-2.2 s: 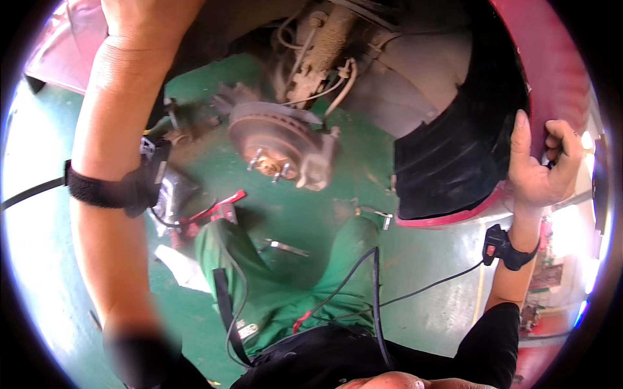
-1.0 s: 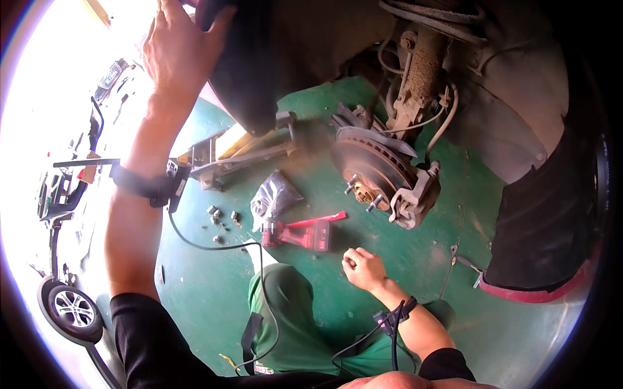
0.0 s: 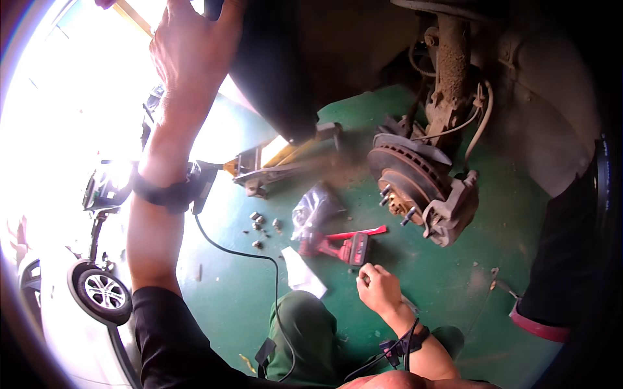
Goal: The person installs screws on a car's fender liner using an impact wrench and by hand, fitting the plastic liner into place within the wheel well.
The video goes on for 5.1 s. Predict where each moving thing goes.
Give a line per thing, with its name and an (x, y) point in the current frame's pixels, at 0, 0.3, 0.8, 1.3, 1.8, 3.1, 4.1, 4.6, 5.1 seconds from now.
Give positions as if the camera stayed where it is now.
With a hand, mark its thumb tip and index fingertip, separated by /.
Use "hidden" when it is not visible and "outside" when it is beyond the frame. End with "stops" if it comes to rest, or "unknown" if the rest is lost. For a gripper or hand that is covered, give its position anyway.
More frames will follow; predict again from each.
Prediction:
screwdriver bit socket: (366, 279) (333, 272) hidden hidden hidden hidden hidden hidden (373, 224)
left hand: outside outside outside outside outside (328, 281)/(314, 260) (266, 278)/(247, 259) (184, 140)/(154, 117) (337, 203)/(337, 202)
right hand: (358, 278)/(361, 277) (326, 270)/(330, 268) (325, 269)/(328, 267) (317, 269)/(319, 268) (317, 272)/(319, 272) (310, 281)/(315, 266) (313, 275)/(317, 273) (322, 256)/(326, 253) (362, 218)/(369, 219)

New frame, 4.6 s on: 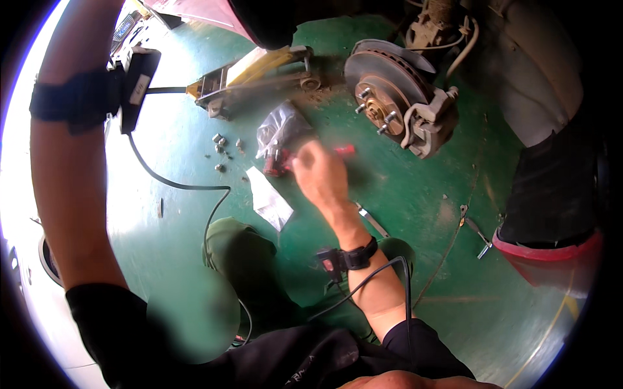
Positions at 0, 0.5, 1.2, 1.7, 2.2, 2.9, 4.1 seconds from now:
screwdriver bit socket: hidden (353, 134) (320, 83) (303, 65) (291, 58) (296, 58) (291, 60)
left hand: outside (319, 105)/(317, 106) (267, 84)/(272, 86) (245, 92)/(250, 95) (239, 86)/(239, 91) (259, 25)/(252, 31) (253, 30)/(248, 37)
right hand: (300, 158)/(304, 155) (341, 127)/(348, 129) (321, 54)/(313, 62) (308, 36)/(297, 49) (281, 39)/(289, 47) (298, 30)/(294, 41) (294, 42)/(291, 43)

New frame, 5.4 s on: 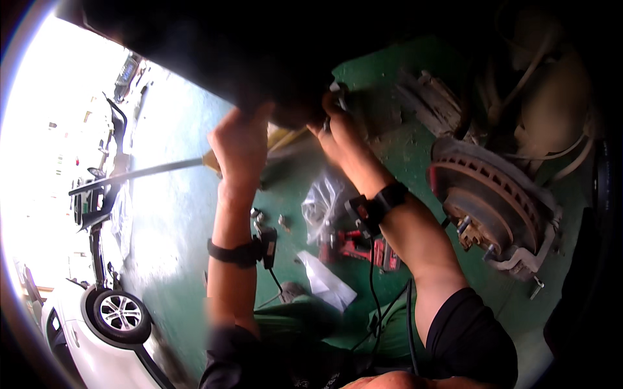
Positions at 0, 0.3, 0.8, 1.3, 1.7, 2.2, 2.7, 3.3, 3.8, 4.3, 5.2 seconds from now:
black plastic fender liner: (277, 83) (273, 78) (285, 76) (287, 81) (291, 84) (301, 80) (304, 72) (291, 98) (288, 74) (255, 66) (241, 76)
left hand: (266, 106)/(260, 114) (266, 105)/(262, 118) (268, 103)/(265, 113) (268, 103)/(263, 118) (272, 108)/(259, 119) (281, 114)/(263, 111) (287, 102)/(292, 94) (253, 117)/(259, 113) (244, 106)/(221, 94) (237, 122)/(212, 102) (230, 120)/(200, 100)
right hand: (326, 93)/(317, 91) (326, 91)/(315, 93) (323, 89)/(325, 101) (336, 80)/(331, 93) (349, 81)/(338, 86) (363, 87)/(353, 81) (370, 127)/(363, 134) (311, 41)/(331, 27) (324, 91)/(344, 98) (209, 186)/(229, 185) (219, 181)/(239, 164)

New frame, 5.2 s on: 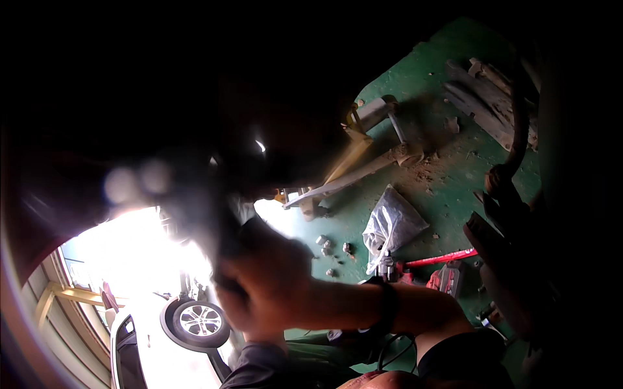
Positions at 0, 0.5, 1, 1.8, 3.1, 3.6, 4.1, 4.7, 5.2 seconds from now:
black plastic fender liner: (238, 156) (276, 141) (283, 126) (290, 129) hidden hidden hidden (290, 158) (284, 134)
left hand: (251, 188)/(225, 170) (272, 174)/(238, 154) (273, 166)/(260, 157) (292, 169)/(266, 150) (295, 152)/(274, 141) unknown
right hand: (214, 272)/(222, 263) (338, 97)/(366, 101) (341, 137)/(346, 159) (336, 136)/(347, 169) (330, 160)/(335, 178) (404, 274)/(398, 275) (405, 299)/(408, 294) (359, 285)/(362, 283) (288, 210)/(289, 202)

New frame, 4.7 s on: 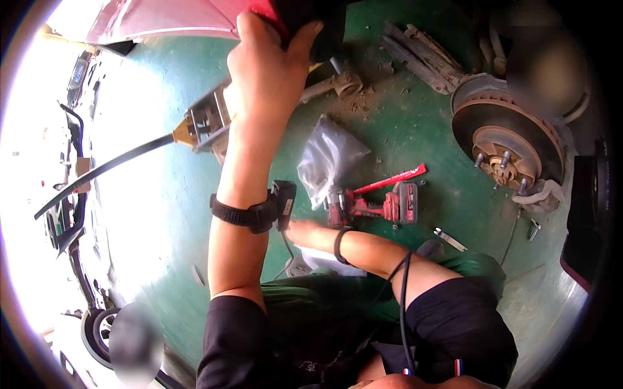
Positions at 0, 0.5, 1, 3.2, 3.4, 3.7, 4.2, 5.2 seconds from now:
black plastic fender liner: (310, 21) outside outside hidden hidden hidden hidden hidden
small metal screw: hidden (311, 44) outside hidden hidden hidden hidden hidden
right hand: (293, 233)/(294, 231) (328, 65)/(328, 56) outside (420, 78)/(419, 77) (426, 85)/(424, 85) (431, 96)/(428, 96) (426, 106)/(421, 108) (337, 25)/(332, 33)

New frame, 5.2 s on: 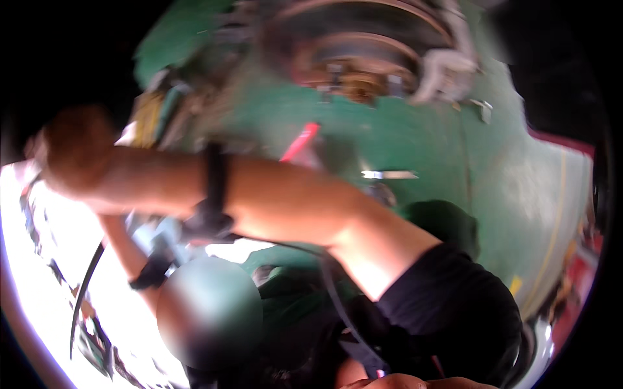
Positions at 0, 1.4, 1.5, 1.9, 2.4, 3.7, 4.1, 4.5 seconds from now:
black plastic fender liner: hidden hidden hidden hidden hidden (89, 90) (94, 90) (102, 90)
left hand: (107, 111)/(86, 118) (155, 217)/(157, 217) (178, 230)/(178, 231) (204, 249)/(199, 248) (211, 231)/(205, 231) (98, 95)/(83, 135) (107, 100)/(94, 113) (108, 103)/(95, 115)
right hand: (94, 116)/(102, 116) (160, 125)/(173, 136) (168, 137)/(181, 147) (182, 141)/(193, 150) (188, 145)/(200, 154) (161, 91)/(157, 87) (153, 107)/(148, 101) (166, 68)/(165, 74)

